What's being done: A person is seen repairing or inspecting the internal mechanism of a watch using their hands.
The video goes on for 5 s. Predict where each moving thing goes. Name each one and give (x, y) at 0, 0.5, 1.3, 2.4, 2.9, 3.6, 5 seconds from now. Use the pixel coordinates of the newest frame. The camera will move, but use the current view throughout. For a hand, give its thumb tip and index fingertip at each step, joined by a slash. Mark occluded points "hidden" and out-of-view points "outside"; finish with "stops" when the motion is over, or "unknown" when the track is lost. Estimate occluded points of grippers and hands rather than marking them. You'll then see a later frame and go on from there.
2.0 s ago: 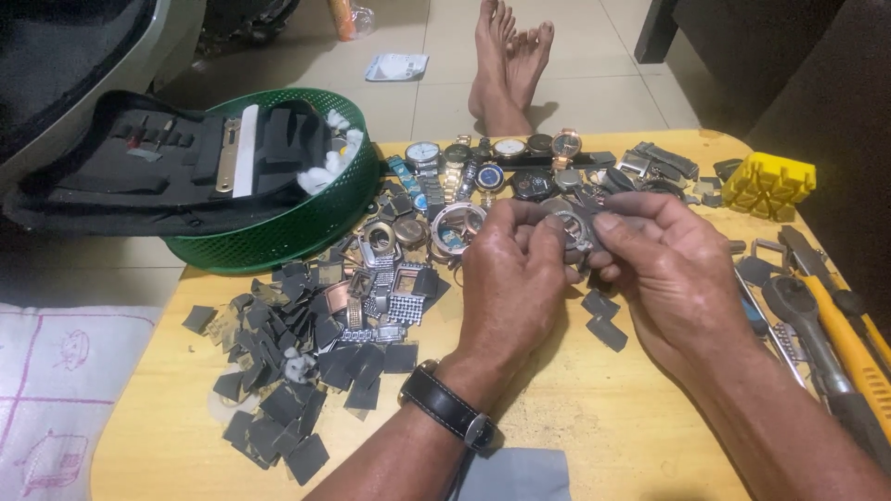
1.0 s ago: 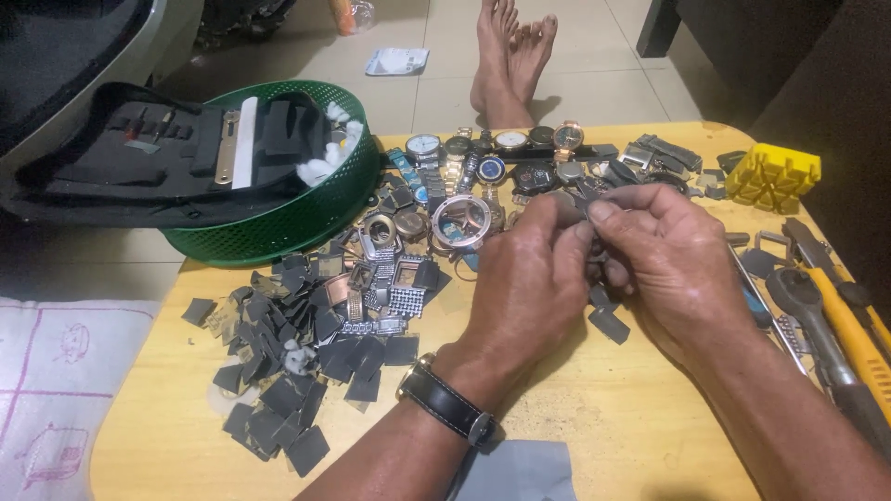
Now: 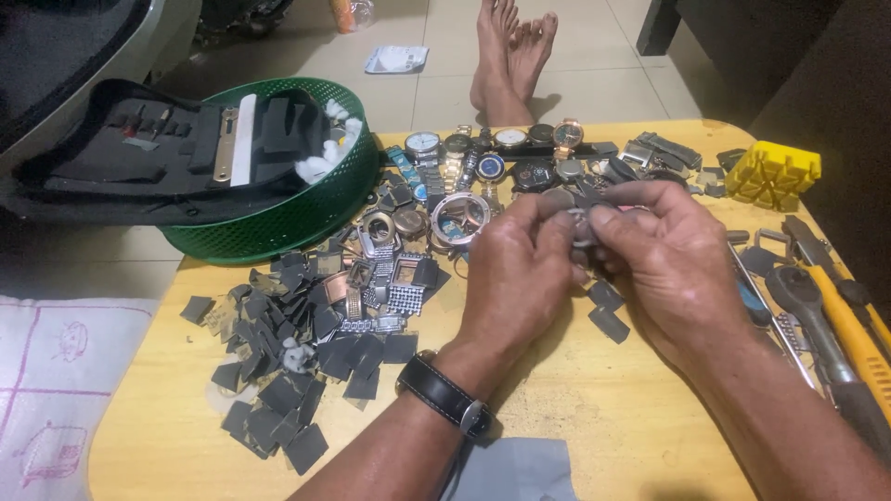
left hand: (573, 225)/(581, 205) (574, 224)/(577, 223) (567, 227)/(568, 203) (573, 236)/(585, 236) (561, 234)/(578, 233) (564, 227)/(564, 205) (571, 225)/(587, 205)

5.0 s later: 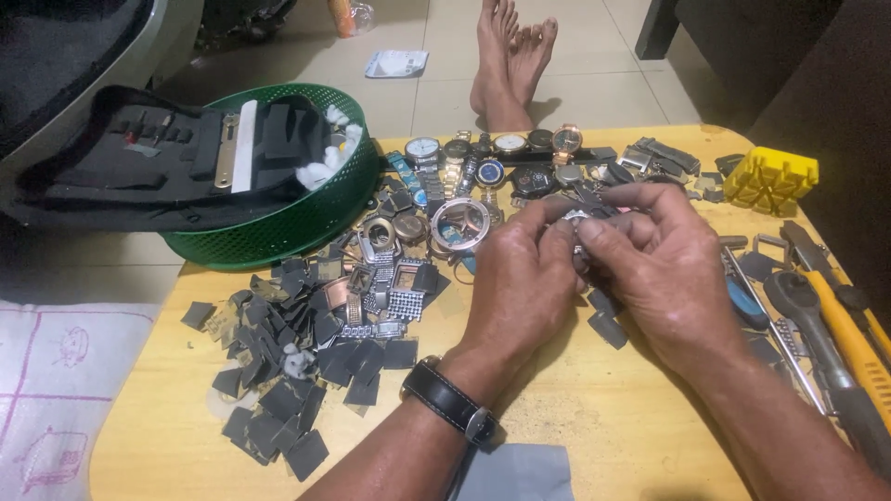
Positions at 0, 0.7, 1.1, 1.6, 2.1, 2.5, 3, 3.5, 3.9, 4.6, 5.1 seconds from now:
silver metal watch case: (578, 231) (580, 237) (584, 237) (589, 240) (605, 248) (607, 250) (601, 247) (595, 241) (602, 244) (591, 240) (600, 244)
left hand: (570, 231)/(586, 211) (564, 229)/(585, 218) (569, 231)/(594, 228) (584, 235)/(601, 226) (594, 239)/(615, 233) (598, 240)/(616, 242) (586, 237)/(605, 234) (577, 231)/(595, 220) (591, 234)/(612, 233) (577, 229)/(596, 245) (583, 233)/(606, 243)
right hand: (594, 231)/(607, 192) (600, 226)/(593, 206) (609, 217)/(598, 201) (610, 226)/(598, 198) (620, 204)/(610, 198) (620, 208)/(606, 204) (613, 207)/(601, 202) (613, 217)/(597, 198) (617, 214)/(602, 197) (610, 204)/(607, 196) (615, 205)/(619, 194)

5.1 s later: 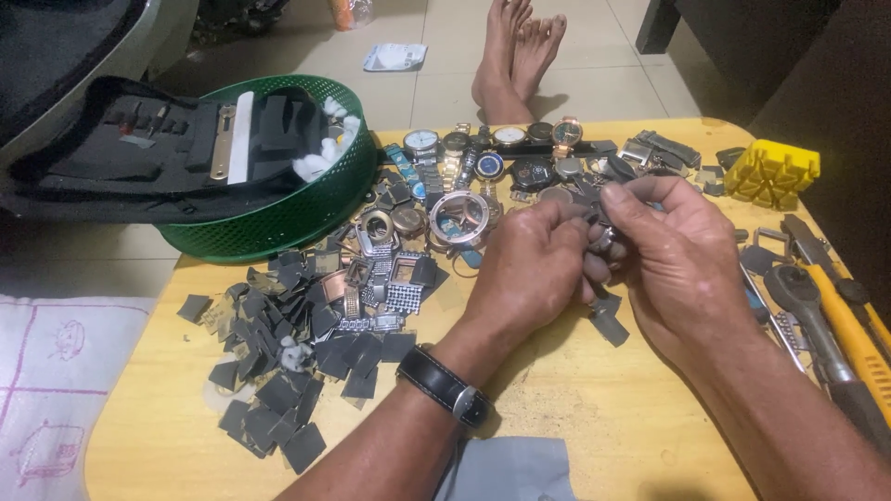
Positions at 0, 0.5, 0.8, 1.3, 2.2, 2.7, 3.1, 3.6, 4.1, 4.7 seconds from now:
silver metal watch case: (601, 237) (590, 229) (593, 230) (608, 237) (589, 229) (584, 227) (584, 227) (587, 227) (581, 216) (595, 226)
left hand: (585, 224)/(607, 235) (580, 218)/(601, 219) (581, 220)/(606, 229) (595, 227)/(618, 234) (575, 224)/(580, 205) (574, 220)/(583, 206) (573, 222)/(580, 204) (573, 221)/(587, 207) (571, 215)/(574, 200) (584, 222)/(605, 212)
right hand: (618, 196)/(621, 185) (608, 204)/(603, 192) (612, 201)/(619, 184) (623, 190)/(620, 190) (604, 215)/(617, 188) (599, 217)/(617, 185) (597, 223)/(622, 185) (605, 219)/(618, 191) (599, 225)/(608, 195) (621, 211)/(625, 184)

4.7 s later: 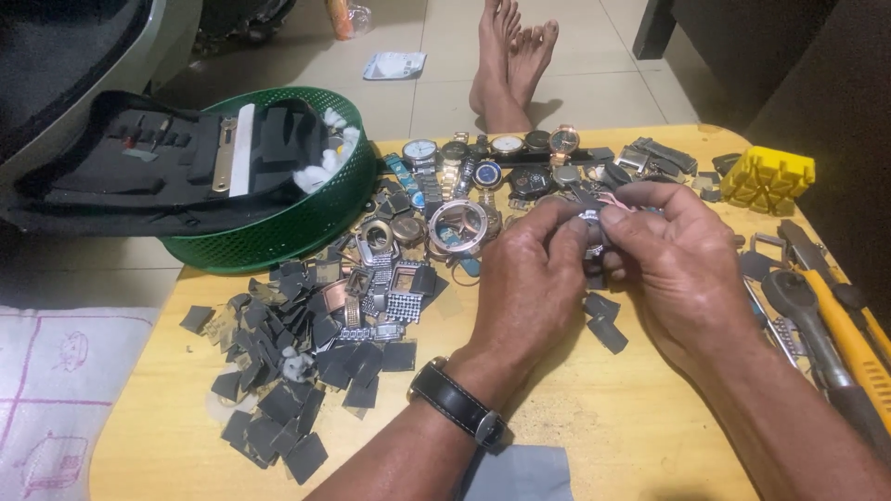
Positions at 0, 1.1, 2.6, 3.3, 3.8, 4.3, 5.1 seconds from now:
silver metal watch case: (590, 232) (598, 246) (604, 248) (595, 246) (598, 250) (596, 232) (561, 227)
small dark sandpaper piece: (593, 206) (589, 207) (593, 213) (585, 211) (587, 215) (591, 207) (579, 220)
left hand: (579, 229)/(600, 219) (591, 240)/(584, 202) (578, 250)/(575, 207) (575, 236)/(568, 197) (580, 240)/(577, 206) (576, 241)/(585, 219) (550, 232)/(552, 195)
right hand: (616, 217)/(620, 190) (613, 208)/(615, 191) (616, 208)/(612, 194) (611, 212)/(603, 205) (610, 210)/(607, 197) (617, 216)/(610, 203) (590, 230)/(590, 213)

